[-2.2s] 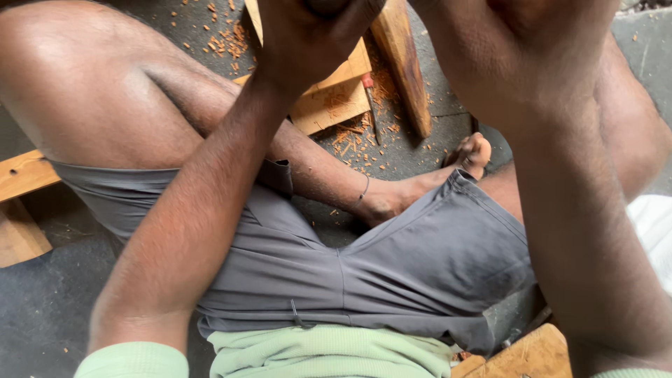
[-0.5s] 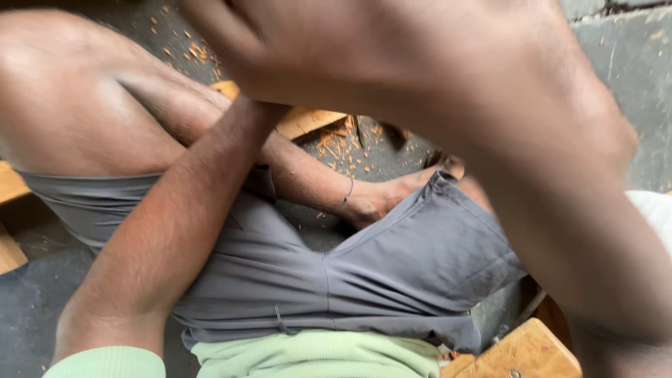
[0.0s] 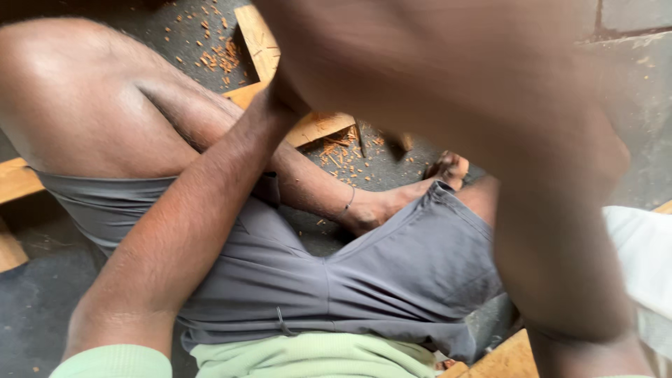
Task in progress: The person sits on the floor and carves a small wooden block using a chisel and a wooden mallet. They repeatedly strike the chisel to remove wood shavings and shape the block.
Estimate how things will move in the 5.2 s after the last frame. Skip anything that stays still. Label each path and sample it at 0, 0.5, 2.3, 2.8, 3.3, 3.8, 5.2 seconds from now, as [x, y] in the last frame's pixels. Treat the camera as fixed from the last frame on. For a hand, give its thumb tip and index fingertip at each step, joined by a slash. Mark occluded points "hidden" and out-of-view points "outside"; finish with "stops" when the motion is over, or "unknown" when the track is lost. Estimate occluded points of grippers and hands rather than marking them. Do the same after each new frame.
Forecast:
chisel with round metal-ringed wooden handle: hidden [304, 24] hidden hidden hidden outside [313, 77]
club-shaped wooden mallet: [399, 142] [399, 142] hidden hidden hidden hidden [376, 77]
left hand: [357, 58]/[350, 20] outside [331, 41]/[318, 24] [317, 25]/[306, 3] [306, 11]/outside outside [354, 62]/[343, 42]

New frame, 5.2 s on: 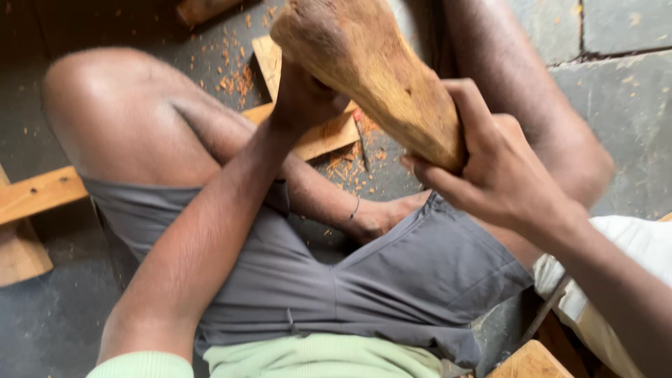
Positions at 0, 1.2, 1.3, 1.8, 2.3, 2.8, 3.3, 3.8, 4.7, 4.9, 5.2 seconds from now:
chisel with round metal-ringed wooden handle: [320, 82] [331, 57] [311, 46] [320, 68] outside [331, 19] outside [331, 10] [306, 15] [336, 25] [359, 16]
club-shaped wooden mallet: [378, 79] [407, 63] [433, 67] [383, 62] [419, 68] [397, 70] [405, 66] stops
left hand: [357, 68]/[347, 50] [364, 55]/[351, 47] [361, 42]/[339, 51] [360, 61]/[347, 47] outside [378, 36]/[359, 18] [375, 7]/[349, 6] [375, 10]/[355, 19] [365, 14]/[343, 27] [376, 23]/[355, 27] [395, 21]/[372, 22]
right hand: [416, 161]/[433, 88] [413, 145]/[450, 65] [418, 139]/[462, 68] [408, 147]/[442, 63] [397, 102]/[421, 80] [389, 112]/[418, 75] [390, 112]/[416, 83] [390, 106]/[413, 84] [391, 104]/[415, 83] [391, 105]/[415, 83] [394, 109]/[416, 84]

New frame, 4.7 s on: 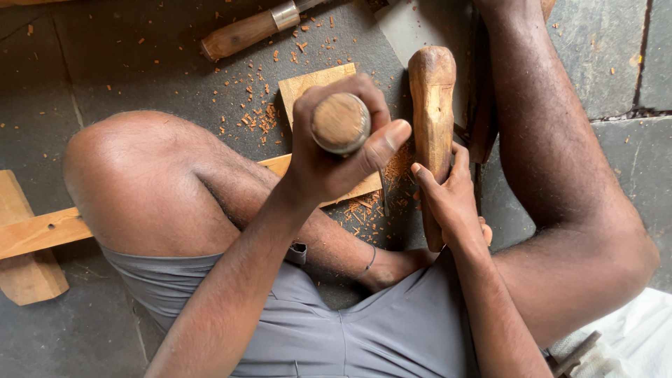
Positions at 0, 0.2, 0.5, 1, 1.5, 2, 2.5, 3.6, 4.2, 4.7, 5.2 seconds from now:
chisel with round metal-ringed wooden handle: [340, 124] [370, 132] [397, 125] [385, 116] [393, 120] [399, 114] [395, 127] [384, 152] [400, 137] [396, 137] [370, 142]
club-shaped wooden mallet: [433, 131] [434, 129] [437, 127] [435, 129] [436, 130] [443, 130] [594, 155] [465, 141] [534, 146] [587, 169] [599, 173]
left hand: [405, 132]/[378, 139] [415, 137]/[392, 137] [436, 138]/[410, 134] [428, 127]/[401, 128] [429, 130]/[402, 129] [434, 126]/[403, 126] [431, 147]/[398, 138] [428, 166]/[422, 132] [431, 156]/[406, 150] [426, 161]/[402, 150] [407, 156]/[379, 152]
right hand: [414, 166]/[442, 143] [414, 167]/[442, 142] [417, 170]/[443, 143] [414, 168]/[442, 144] [414, 166]/[441, 141] [424, 166]/[439, 150] [546, 233]/[584, 165] [490, 253]/[533, 178] [508, 231]/[541, 194] [543, 252]/[585, 195] [553, 270]/[525, 235]

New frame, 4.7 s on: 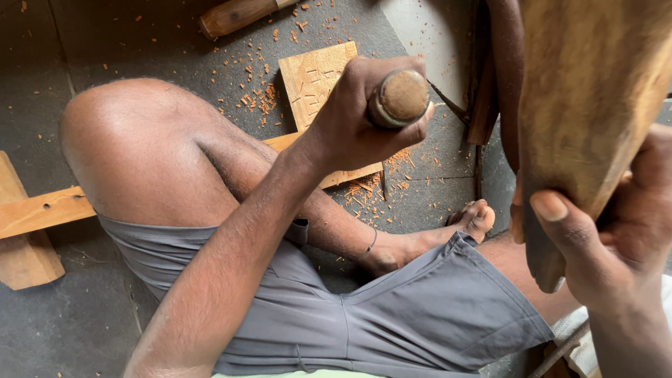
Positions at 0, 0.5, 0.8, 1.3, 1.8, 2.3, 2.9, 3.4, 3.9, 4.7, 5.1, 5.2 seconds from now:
chisel with round metal-ringed wooden handle: [400, 98] [375, 104] [378, 100] [375, 96] [379, 92] [376, 89] [385, 98] [372, 114] [369, 119] [332, 76] [376, 84] [383, 84]
club-shaped wooden mallet: [586, 110] [598, 116] [586, 110] [596, 119] [608, 131] [602, 127] [599, 127] [443, 103] [440, 106] [460, 91] [447, 127] [450, 128]
left hand: [430, 121]/[406, 111] [410, 117]/[384, 114] [411, 113]/[383, 109] [410, 107]/[381, 106] [410, 109]/[385, 109] [408, 106]/[383, 106] [410, 116]/[392, 108] [412, 129]/[401, 83] [406, 132]/[389, 79] [390, 88]/[372, 91] [414, 94]/[389, 101] [419, 93]/[391, 100]
right hand: [546, 195]/[584, 139] [557, 211]/[528, 190] [563, 200]/[520, 186] [561, 208]/[530, 188] [574, 231]/[550, 185] [560, 239]/[556, 176] [535, 246]/[555, 158] [466, 216]/[501, 124] [495, 225]/[519, 154] [448, 155]/[462, 138] [439, 152]/[441, 154] [442, 149]/[441, 152]

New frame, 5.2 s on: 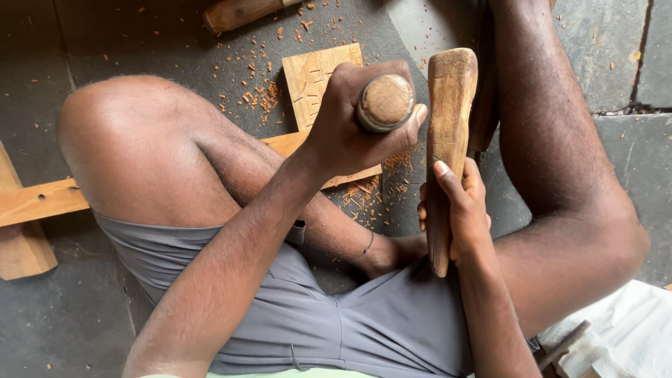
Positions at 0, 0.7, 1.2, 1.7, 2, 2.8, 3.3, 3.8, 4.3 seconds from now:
chisel with round metal-ringed wooden handle: [385, 102] [399, 99] [408, 90] [397, 93] [397, 95] [383, 128] [366, 133] [337, 88] [349, 90]
club-shaped wooden mallet: [449, 142] [452, 139] [525, 125] [624, 161] [637, 179] [468, 125] [437, 128] [449, 131] [433, 122]
left hand: [421, 113]/[393, 119] [429, 113]/[403, 112] [434, 111]/[412, 106] [425, 119]/[402, 115] [426, 123]/[405, 114] [422, 141]/[417, 112] [414, 144]/[411, 108] [391, 80]/[370, 93] [404, 86]/[369, 92]
right hand: [440, 164]/[439, 165] [445, 161]/[444, 164] [498, 180]/[506, 158] [597, 237]/[571, 201] [620, 257]/[556, 218] [498, 238]/[537, 147] [477, 238]/[516, 140] [435, 152]/[441, 150] [429, 142]/[426, 142]

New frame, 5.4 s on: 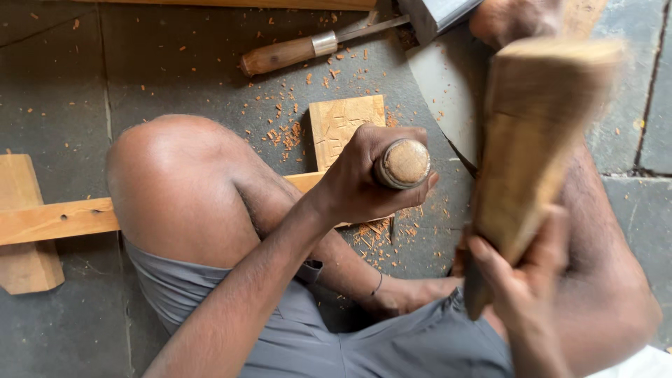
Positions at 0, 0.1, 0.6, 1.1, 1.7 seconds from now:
chisel with round metal-ringed wooden handle: [403, 164] [400, 166] [397, 161] [405, 180] [404, 181]
club-shaped wooden mallet: [525, 163] [564, 157] [565, 179] [548, 166] [476, 179]
left hand: [435, 182]/[407, 172] [431, 185]/[405, 174] [425, 185]/[402, 172] [425, 196]/[407, 180] [419, 212]/[421, 173]
right hand: [473, 237]/[509, 210] [501, 267]/[554, 228] [534, 330]/[554, 271] [519, 300]/[567, 220] [489, 316]/[539, 223]

